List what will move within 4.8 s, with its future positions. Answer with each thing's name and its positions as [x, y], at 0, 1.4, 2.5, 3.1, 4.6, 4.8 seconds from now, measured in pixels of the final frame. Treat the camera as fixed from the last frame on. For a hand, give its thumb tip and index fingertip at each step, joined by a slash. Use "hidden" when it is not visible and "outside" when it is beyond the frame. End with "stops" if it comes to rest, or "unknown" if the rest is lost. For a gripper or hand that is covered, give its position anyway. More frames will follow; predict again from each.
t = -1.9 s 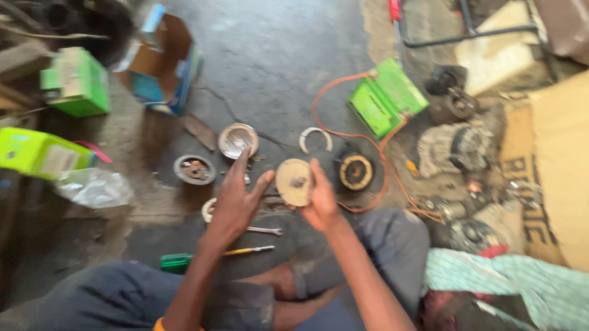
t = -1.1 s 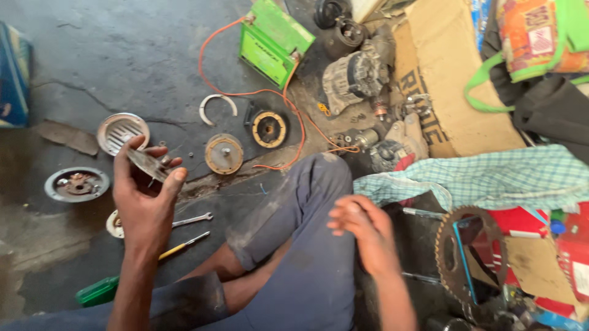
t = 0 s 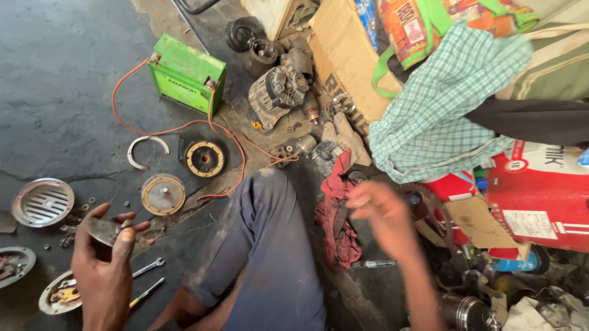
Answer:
round metal horn diaphragm disc: [107, 232] [110, 240] [115, 236] hidden [117, 256] [110, 265]
red rag: [337, 216] [331, 241] [313, 215] [201, 233] [232, 238] [230, 244]
left hand: [129, 230]/[109, 206] [129, 238]/[111, 216] [53, 236]/[140, 198] [73, 238]/[144, 222] [62, 257]/[115, 216] [55, 272]/[107, 227]
right hand: [365, 203]/[365, 190] [370, 244]/[355, 241] [272, 203]/[248, 200] [153, 269]/[155, 260] [223, 248]/[216, 232] [203, 265]/[199, 241]

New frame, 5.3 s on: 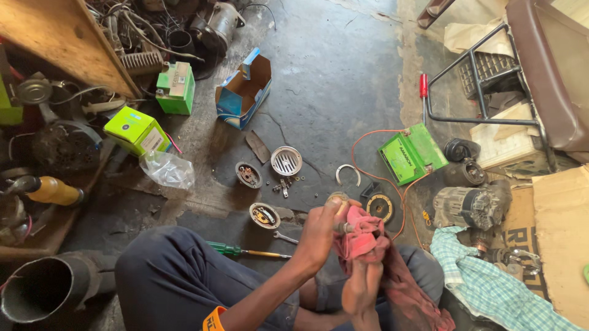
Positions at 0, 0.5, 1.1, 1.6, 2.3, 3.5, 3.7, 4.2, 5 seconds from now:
round metal horn diaphragm disc: [339, 225] [345, 221] [345, 229] [345, 236] hidden hidden hidden [342, 228] hidden
red rag: [379, 257] [391, 279] [386, 272] [385, 263] [364, 266] [362, 240] [363, 245] [385, 244] hidden
left hand: [334, 199]/[359, 210] [356, 217]/[353, 212] [356, 222]/[359, 219] [333, 194]/[368, 222] [329, 195]/[344, 230] [362, 225]/[355, 231] [367, 238]/[363, 240] [346, 207]/[357, 214] [380, 257]/[384, 250]
right hand: [359, 252]/[358, 234] [343, 248]/[342, 240] [349, 251]/[351, 245] [373, 261]/[371, 234] [333, 269]/[330, 250] [353, 226]/[347, 211] [345, 226]/[339, 211] [389, 219]/[383, 199] [364, 225]/[358, 208]

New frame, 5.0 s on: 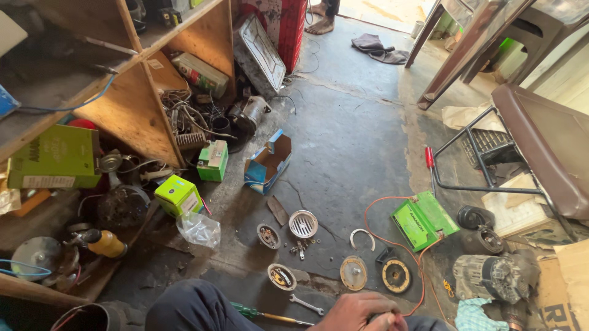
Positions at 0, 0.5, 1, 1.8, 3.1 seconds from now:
round metal horn diaphragm disc: hidden hidden [343, 275] [360, 308] [345, 289]
left hand: [389, 321]/[393, 315] outside [329, 246]/[372, 252] [369, 277]/[359, 286] [341, 275]/[343, 275]
right hand: [374, 290]/[368, 272] [377, 279]/[372, 260] outside/[440, 311] [376, 312]/[367, 298] [361, 300]/[356, 289]

